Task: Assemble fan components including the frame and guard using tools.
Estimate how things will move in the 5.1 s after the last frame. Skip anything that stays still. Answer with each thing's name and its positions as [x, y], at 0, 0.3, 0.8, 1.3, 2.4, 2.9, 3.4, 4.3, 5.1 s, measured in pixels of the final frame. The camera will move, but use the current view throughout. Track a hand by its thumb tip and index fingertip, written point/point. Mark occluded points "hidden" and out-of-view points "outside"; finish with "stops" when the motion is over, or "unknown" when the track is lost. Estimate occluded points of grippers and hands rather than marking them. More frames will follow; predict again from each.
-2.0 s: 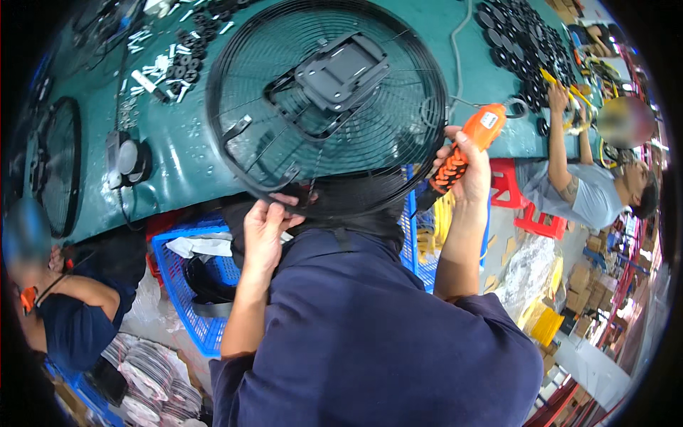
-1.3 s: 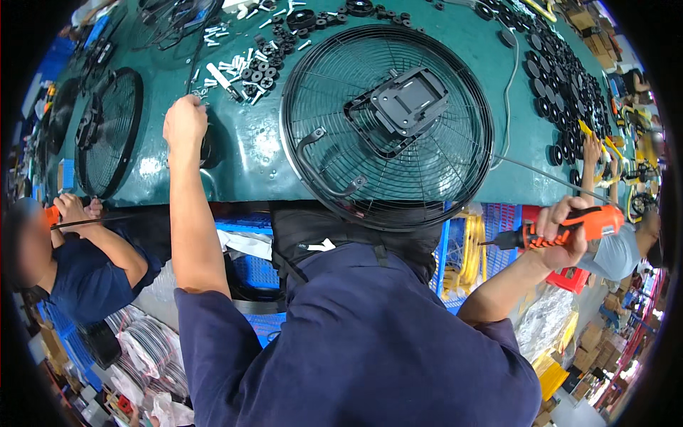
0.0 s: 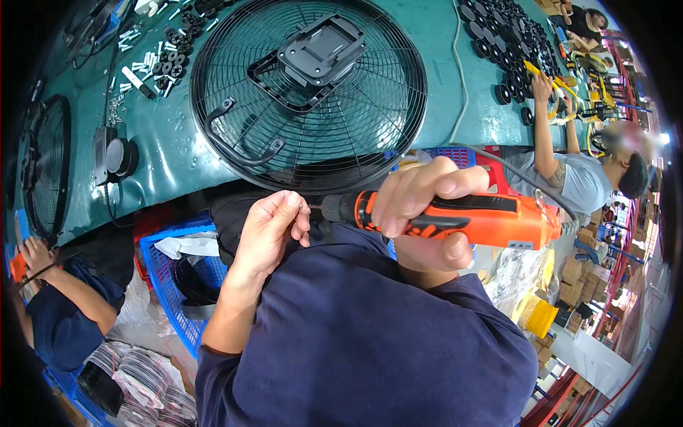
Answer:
orange and black corded electric screwdriver: [443, 217] [450, 223] [451, 218] [435, 244] [418, 228] [408, 235] [405, 232] [415, 207] [388, 212]
small silver screw: hidden [307, 208] [310, 207] [320, 211] [310, 191] [298, 195] [299, 191] [301, 190] [286, 193]
left hand: [294, 192]/[304, 211] [299, 194]/[312, 208] [299, 197]/[312, 204] [309, 208]/[321, 210] [303, 192]/[309, 181] [303, 188]/[315, 179] [308, 187]/[316, 175] [303, 187]/[315, 181] [311, 188]/[314, 177]
right hand: [468, 252]/[452, 188] [465, 255]/[454, 194] [471, 251]/[456, 190] [422, 280]/[427, 229] [366, 235]/[381, 190] [367, 257]/[372, 211] [371, 264]/[371, 216] [399, 239]/[391, 181] [341, 240]/[341, 189]

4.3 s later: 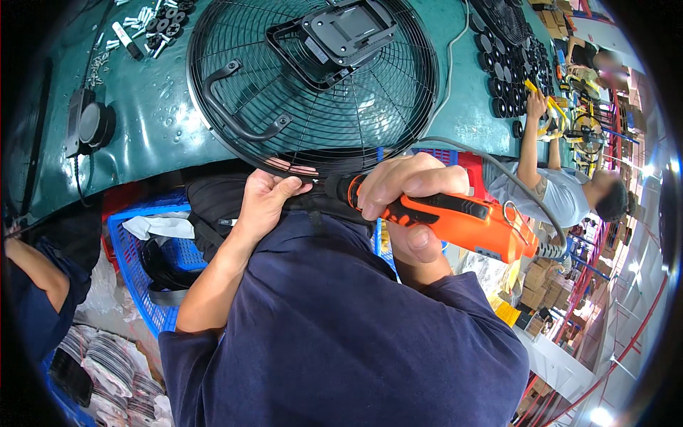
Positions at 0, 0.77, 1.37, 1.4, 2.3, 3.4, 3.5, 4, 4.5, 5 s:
black round wire fan guard with motor housing: [313, 73] [296, 76] [293, 78] [294, 77] [290, 80] [403, 45] [408, 25] outside [400, 17] [305, 86]
orange and black corded electric screwdriver: [438, 216] [417, 219] [416, 222] [416, 222] [411, 213] [508, 47] [521, 34] [585, 93] [582, 133] [470, 207]
small silver screw: [315, 181] [299, 184] [299, 187] [299, 187] hidden [399, 117] [403, 80] [459, 75] [455, 166] [299, 202]
left hand: [294, 173]/[305, 167] [301, 175]/[305, 163] [301, 171]/[306, 162] [302, 172]/[306, 162] [304, 170]/[305, 160] [317, 87]/[352, 88] [327, 52]/[369, 61] outside [324, 29]/[357, 53] [285, 169]/[292, 164]
right hand: [417, 245]/[417, 185] [359, 244]/[365, 188] [374, 245]/[372, 197] [373, 240]/[372, 196] [375, 252]/[354, 199] unknown

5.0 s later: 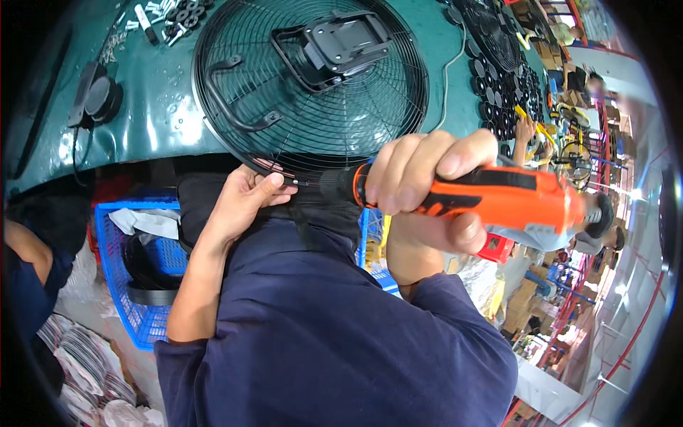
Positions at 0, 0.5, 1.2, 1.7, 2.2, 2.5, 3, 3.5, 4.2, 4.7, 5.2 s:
black round wire fan guard with motor housing: [311, 83] [306, 90] [308, 94] [303, 84] [304, 83] [305, 83] [304, 79] [304, 80] [306, 80] [315, 73] [340, 65]
orange and black corded electric screwdriver: [459, 194] [400, 203] [380, 210] [374, 187] [386, 208] [387, 210] [390, 185] [399, 190] [419, 171] [446, 158] [540, 190]
small silver screw: [296, 183] [278, 178] [269, 178] [265, 187] [272, 187] [273, 191] [271, 196] [277, 192] [286, 206] hidden hidden
left hand: [278, 171]/[285, 169] [288, 179]/[289, 163] [295, 180]/[289, 168] [287, 176]/[288, 161] [288, 174]/[286, 161] [286, 173]/[289, 158] [286, 170]/[291, 153] [286, 171]/[288, 156] [284, 181]/[294, 160] [274, 178]/[281, 164] [280, 171]/[277, 152]
right hand: [477, 254]/[456, 165] [393, 251]/[385, 180] [365, 263]/[348, 216] [424, 199]/[357, 174] [381, 247]/[346, 211] [392, 250]/[353, 205] [458, 211]/[352, 174] [474, 224]/[367, 171] [502, 179]/[405, 147] [493, 183]/[407, 142] [561, 185]/[559, 178]

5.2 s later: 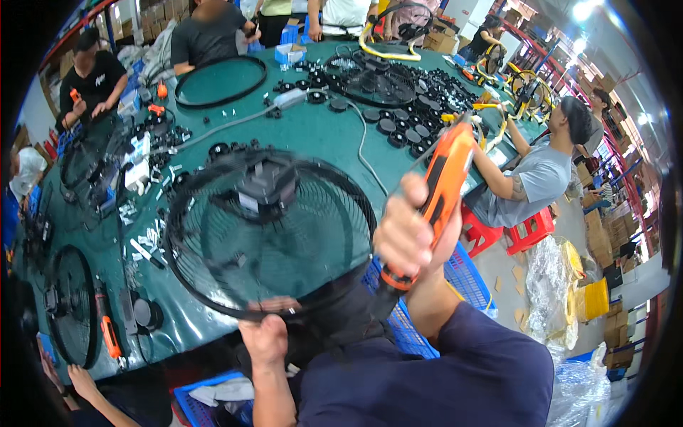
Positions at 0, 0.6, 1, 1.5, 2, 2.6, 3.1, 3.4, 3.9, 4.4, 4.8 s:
black round wire fan guard with motor housing: [271, 233] [252, 233] [244, 235] [242, 234] [243, 229] [240, 228] [240, 227] [239, 229] [241, 230] [242, 238] [264, 255]
orange and black corded electric screwdriver: [432, 208] [331, 167] [309, 169] [293, 166] [272, 186] [267, 182] [286, 170] [288, 174] [268, 183] [323, 184] [373, 201]
small silver screw: hidden [275, 293] [266, 292] [258, 290] [255, 284] [255, 282] [252, 282] [253, 283] [254, 286] [262, 299] [295, 331]
left hand: [275, 319]/[273, 306] [258, 298]/[258, 277] [261, 299]/[260, 279] [259, 297]/[260, 275] [253, 291]/[258, 263] [256, 291]/[255, 259] [254, 291]/[257, 267] [250, 290]/[251, 265] [255, 292]/[253, 264] [243, 305]/[247, 285] [289, 335]/[283, 317]
right hand: [461, 175]/[423, 194] [422, 74]/[291, 72] [394, 72]/[261, 91] [359, 63]/[265, 94] [260, 89]/[261, 129] [248, 93]/[254, 132] [296, 86]/[258, 84] [297, 89]/[259, 85] [258, 94]/[258, 135] [352, 98]/[274, 124] [386, 187]/[349, 192]

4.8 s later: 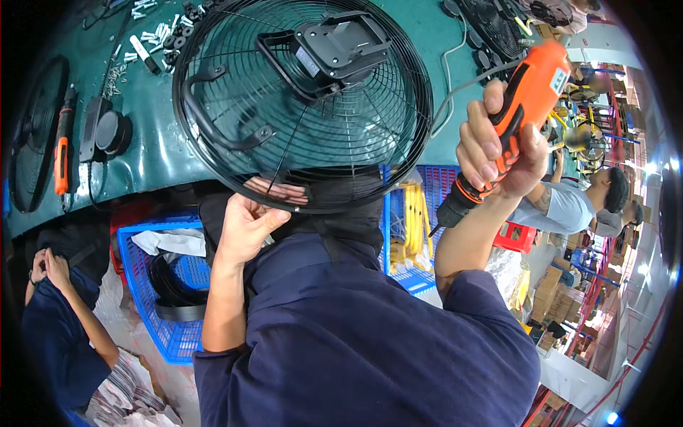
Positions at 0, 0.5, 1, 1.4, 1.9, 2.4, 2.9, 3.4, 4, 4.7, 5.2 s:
black round wire fan guard with motor housing: [303, 101] [303, 109] [302, 107] [302, 107] [303, 119] [300, 121] [301, 121] [300, 112] [316, 84] stops
orange and black corded electric screwdriver: [507, 130] [468, 108] [451, 94] stops
small silver screw: [297, 210] [290, 214] [287, 212] [284, 211] [284, 213] [277, 215] hidden hidden hidden hidden hidden
left hand: [289, 213]/[287, 185] [287, 220]/[280, 193] [276, 215]/[272, 186] [277, 216]/[265, 177] [268, 242]/[261, 225] [282, 226]/[271, 218] [273, 218]/[269, 219] [242, 221]/[238, 221] [209, 261]/[199, 248] [267, 276]/[262, 270] [273, 272]/[275, 259]
right hand: [540, 134]/[495, 102] [466, 88]/[467, 89] [246, 182]/[212, 141] [192, 171]/[193, 153] [192, 156]/[202, 143] [188, 156]/[191, 145] [187, 154]/[190, 144] [186, 154]/[193, 142] [211, 108]/[212, 91] [330, 254]/[336, 248] [298, 266]/[299, 250]

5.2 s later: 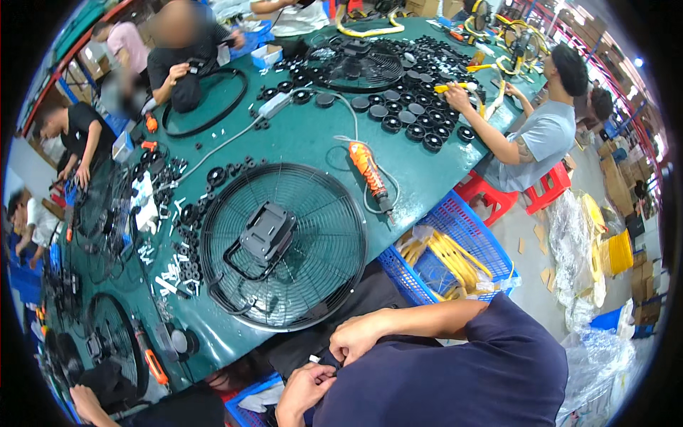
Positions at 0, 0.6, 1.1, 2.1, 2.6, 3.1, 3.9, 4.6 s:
black round wire fan guard with motor housing: [283, 246] [283, 246] [283, 246] [283, 246] [283, 246] [283, 246] [280, 251] [257, 206]
black mesh waist pouch with straps: hidden hidden hidden hidden hidden hidden outside [230, 301]
left hand: [334, 380]/[333, 371] [328, 370]/[330, 365] [332, 372]/[330, 364] outside outside outside outside [177, 272]/[192, 276]

